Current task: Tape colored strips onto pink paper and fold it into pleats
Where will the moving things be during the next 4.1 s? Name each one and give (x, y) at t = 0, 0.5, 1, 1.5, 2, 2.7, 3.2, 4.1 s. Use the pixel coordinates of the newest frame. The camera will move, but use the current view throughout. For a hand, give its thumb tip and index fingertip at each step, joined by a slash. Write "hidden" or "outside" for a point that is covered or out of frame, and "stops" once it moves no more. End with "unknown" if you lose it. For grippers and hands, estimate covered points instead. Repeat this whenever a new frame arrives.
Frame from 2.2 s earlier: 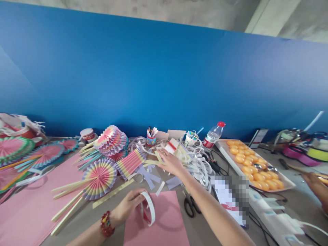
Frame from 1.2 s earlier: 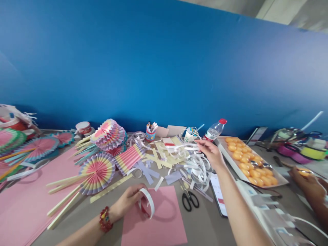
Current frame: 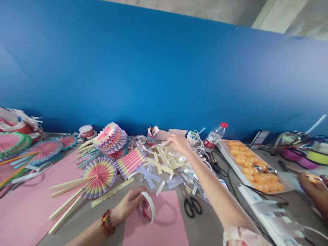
right hand: (173, 141)/(168, 141) (197, 152)/(190, 154) (175, 143)/(170, 140) (156, 175)/(154, 166) (162, 168)/(153, 160) (173, 162)/(171, 162) (181, 177)/(173, 172) (203, 167)/(200, 165)

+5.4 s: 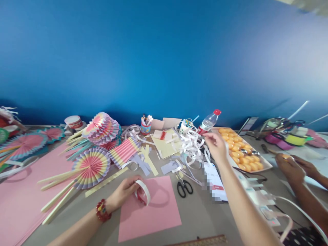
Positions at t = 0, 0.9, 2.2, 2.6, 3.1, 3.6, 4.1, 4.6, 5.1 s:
roll of white double-sided tape: (142, 193) (149, 192) (162, 193) (163, 187) (168, 185) (163, 182) (163, 181) (160, 184) (157, 185)
small pink paper sheet: (150, 206) (150, 206) (143, 202) stops
left hand: (143, 180)/(142, 189) (139, 179)/(142, 176) (133, 215)/(144, 197) (149, 194)/(151, 174) (143, 178)/(145, 167) (134, 161)/(141, 159) (138, 124)/(140, 121) (128, 154)/(132, 145) (147, 186)/(148, 181)
right hand: (205, 137)/(201, 135) (159, 196)/(158, 195) (164, 205)/(164, 207) (164, 198)/(164, 201) (169, 195)/(170, 198) (164, 192)/(164, 195) (164, 191)/(165, 194) (160, 194)/(162, 197) (157, 197)/(157, 199)

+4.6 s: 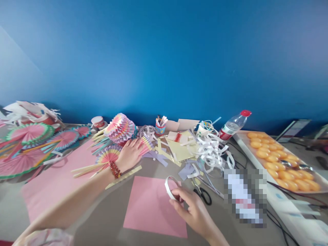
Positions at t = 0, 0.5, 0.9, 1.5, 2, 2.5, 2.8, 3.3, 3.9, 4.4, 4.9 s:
roll of white double-sided tape: (173, 189) (170, 189) (168, 189) (174, 180) (183, 177) (185, 176) (188, 184) (190, 181) (189, 179) (188, 177) (187, 175)
left hand: (142, 154)/(146, 145) (160, 189)/(161, 184) (156, 190)/(156, 190) (147, 178)/(145, 181) (140, 175)/(137, 180) (137, 175)/(136, 179) (137, 180)/(136, 184) (136, 180)/(136, 183) (134, 176)/(135, 179) stops
right hand: (174, 199)/(175, 203) (170, 202)/(170, 204) (168, 202)/(166, 204) (181, 189)/(180, 194) (186, 184)/(186, 189) (189, 185)/(189, 189) (191, 189)/(189, 193) (189, 186)/(189, 190) (185, 187)/(181, 189) (184, 185)/(179, 186) (183, 185)/(178, 185)

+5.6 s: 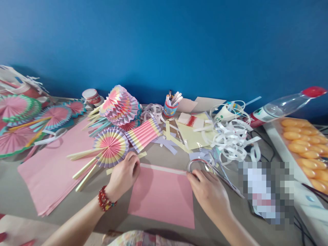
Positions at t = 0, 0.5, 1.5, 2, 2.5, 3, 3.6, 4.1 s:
left hand: (137, 164)/(138, 166) (138, 163)/(138, 166) (138, 163)/(138, 166) (137, 164)/(138, 165) (136, 163)/(137, 164) (168, 195)/(178, 179) (144, 203)/(149, 173) (174, 191)/(182, 180)

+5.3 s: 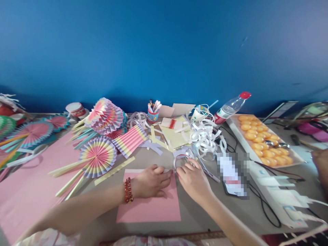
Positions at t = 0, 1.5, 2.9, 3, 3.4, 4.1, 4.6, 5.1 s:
roll of white double-sided tape: (182, 163) (191, 166) (173, 186) (174, 187) (180, 190) (204, 202) (198, 209) (195, 196)
left hand: (167, 199)/(169, 181) (168, 197)/(169, 180) (155, 187)/(150, 190) (148, 186)/(144, 192) (134, 193)/(133, 198) (125, 195)/(123, 202) (120, 201)/(119, 207) (120, 202)/(119, 207)
right hand: (181, 171)/(181, 176) (188, 173)/(186, 178) (181, 201)/(179, 203) (183, 201)/(179, 203) (183, 205)/(186, 209) (199, 212)/(199, 214) (192, 216)/(191, 223) (187, 204)/(177, 192)

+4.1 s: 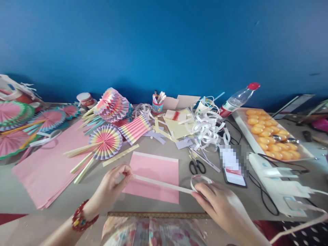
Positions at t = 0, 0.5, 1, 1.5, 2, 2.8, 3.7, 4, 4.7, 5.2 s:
roll of white double-sided tape: (202, 183) (196, 190) (195, 180) hidden hidden hidden hidden hidden hidden hidden
small pink paper sheet: (152, 176) (152, 176) (153, 177) (155, 161) stops
black-handled scissors: (195, 163) (195, 163) (195, 163) (189, 151) stops
left hand: (130, 173)/(128, 179) (125, 179)/(124, 184) (125, 180)/(124, 184) (131, 167)/(131, 169) (129, 168)/(127, 173) (128, 171)/(128, 174) stops
right hand: (196, 191)/(197, 193) (190, 195)/(189, 201) (186, 187)/(177, 177) (185, 165)/(180, 156) (187, 175)/(189, 179) (186, 176)/(186, 181) stops

